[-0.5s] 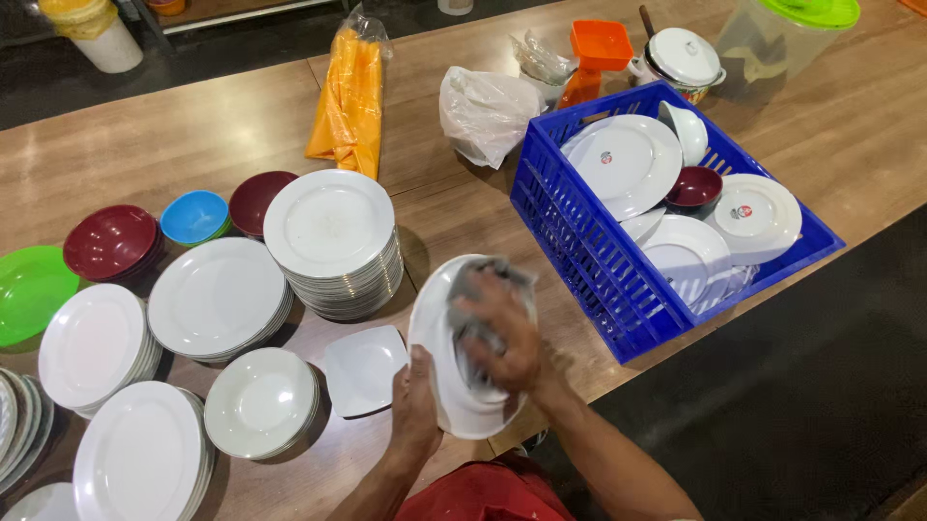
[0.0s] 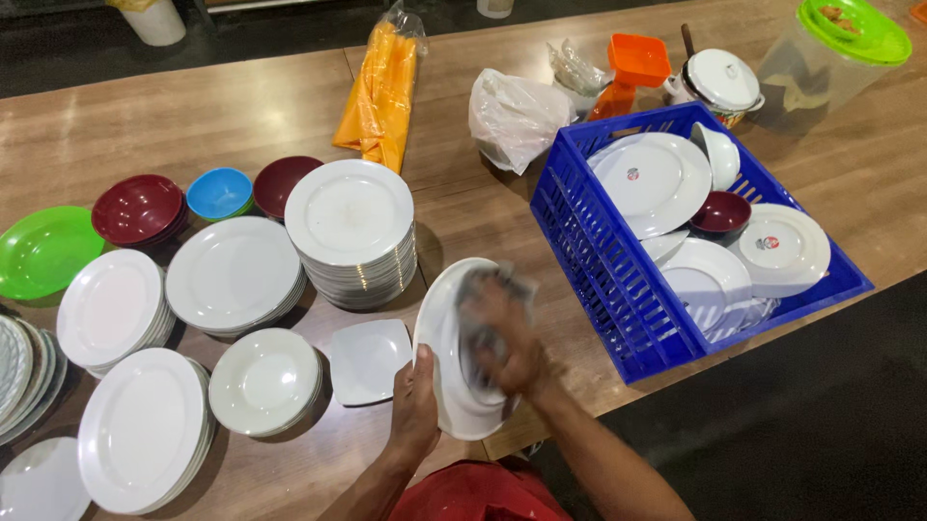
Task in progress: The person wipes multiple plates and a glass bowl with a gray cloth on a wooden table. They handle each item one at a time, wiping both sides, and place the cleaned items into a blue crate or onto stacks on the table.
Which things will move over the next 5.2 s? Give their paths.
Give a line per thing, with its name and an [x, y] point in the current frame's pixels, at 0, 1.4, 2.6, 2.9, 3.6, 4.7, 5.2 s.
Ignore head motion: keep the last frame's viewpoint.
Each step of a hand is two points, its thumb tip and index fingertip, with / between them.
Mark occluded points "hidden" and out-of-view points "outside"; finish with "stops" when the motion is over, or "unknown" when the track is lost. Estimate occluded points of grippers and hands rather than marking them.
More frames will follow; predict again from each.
white round plate: [466, 349] [475, 381] [455, 363] [450, 322] [448, 327] [440, 346] [476, 378]
gray cloth: [490, 318] [482, 304] [503, 280] [528, 335] [460, 368] [481, 311] [469, 268]
left hand: [420, 347]/[455, 357] [429, 359]/[457, 373] [406, 359]/[429, 373] [388, 300]/[389, 300] [390, 349]/[421, 324] [408, 379]/[425, 346] [450, 393]/[455, 357]
right hand: [471, 348]/[467, 306] [484, 333]/[463, 304] [497, 287]/[487, 276] [523, 346]/[528, 326] [436, 428]/[431, 358] [458, 332]/[476, 281] [465, 306]/[461, 251]

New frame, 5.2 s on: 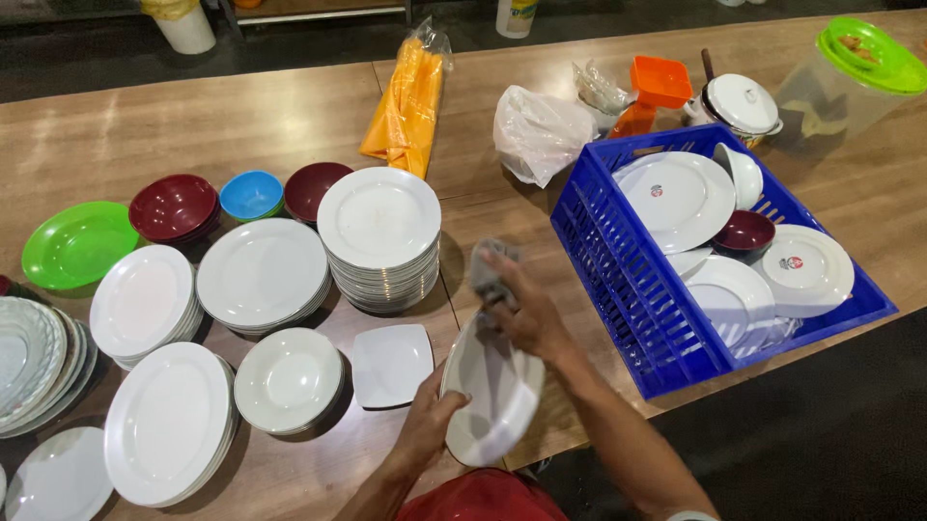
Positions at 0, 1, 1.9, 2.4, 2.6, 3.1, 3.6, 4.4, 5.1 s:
white round plate: [492, 385] [470, 363] [484, 373] [413, 382] [391, 428] [347, 358] [351, 345] [353, 356] [379, 274]
gray cloth: [492, 275] [494, 353] [526, 362] [464, 362] [422, 380] [393, 382] [341, 389] [380, 303] [425, 368]
left hand: [468, 397]/[472, 363] [467, 372]/[461, 359] [459, 330]/[459, 339] [365, 385]/[364, 374] [370, 394]/[374, 401] [273, 377]/[304, 360] [282, 371]/[322, 360] [295, 375]/[330, 364] [307, 268]/[341, 271]
right hand: [487, 312]/[485, 258] [514, 368]/[495, 336] [534, 332]/[525, 315] [470, 342]/[455, 323] [423, 378]/[409, 350] [400, 353]/[401, 345] [346, 423]/[331, 376] [393, 338]/[397, 281] [423, 312]/[419, 307]

